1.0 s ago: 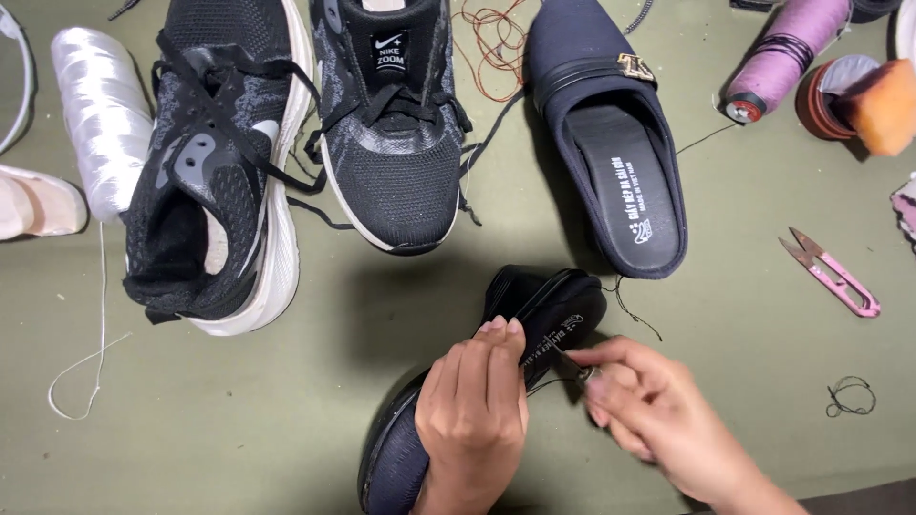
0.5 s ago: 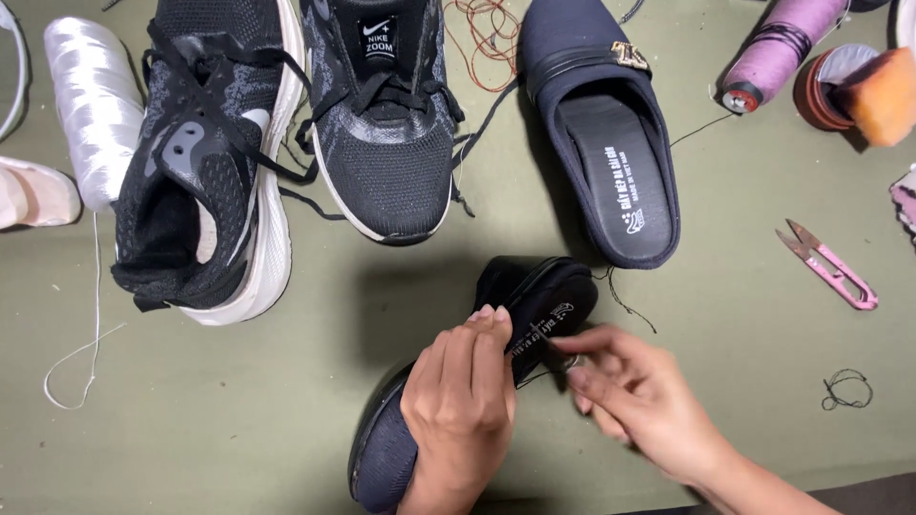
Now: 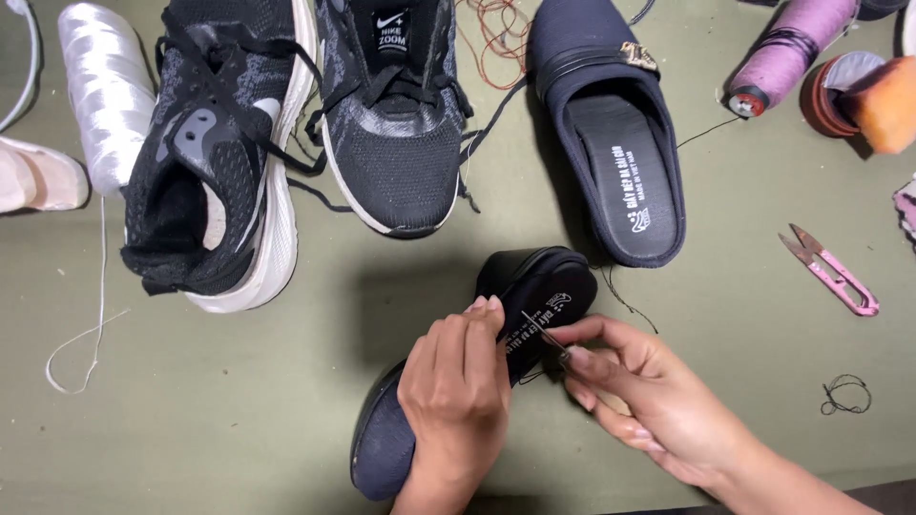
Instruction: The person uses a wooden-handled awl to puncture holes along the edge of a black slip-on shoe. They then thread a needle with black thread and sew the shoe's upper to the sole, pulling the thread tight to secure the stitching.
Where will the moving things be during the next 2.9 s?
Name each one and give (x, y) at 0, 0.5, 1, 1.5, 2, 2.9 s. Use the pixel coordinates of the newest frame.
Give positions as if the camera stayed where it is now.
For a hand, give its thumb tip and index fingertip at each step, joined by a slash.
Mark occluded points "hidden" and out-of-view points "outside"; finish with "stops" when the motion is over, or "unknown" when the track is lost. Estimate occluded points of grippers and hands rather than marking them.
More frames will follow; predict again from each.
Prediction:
wooden-handled awl: (568, 356) (576, 344) (573, 334) (568, 323) (564, 328) (562, 331)
left hand: (487, 302)/(496, 331) (482, 304)/(489, 318) (480, 308)/(485, 316) stops
right hand: (578, 354)/(546, 344) (568, 357)/(550, 333) (556, 363)/(545, 328) (566, 325)/(538, 314) (561, 329)/(536, 315) (570, 336)/(535, 315)

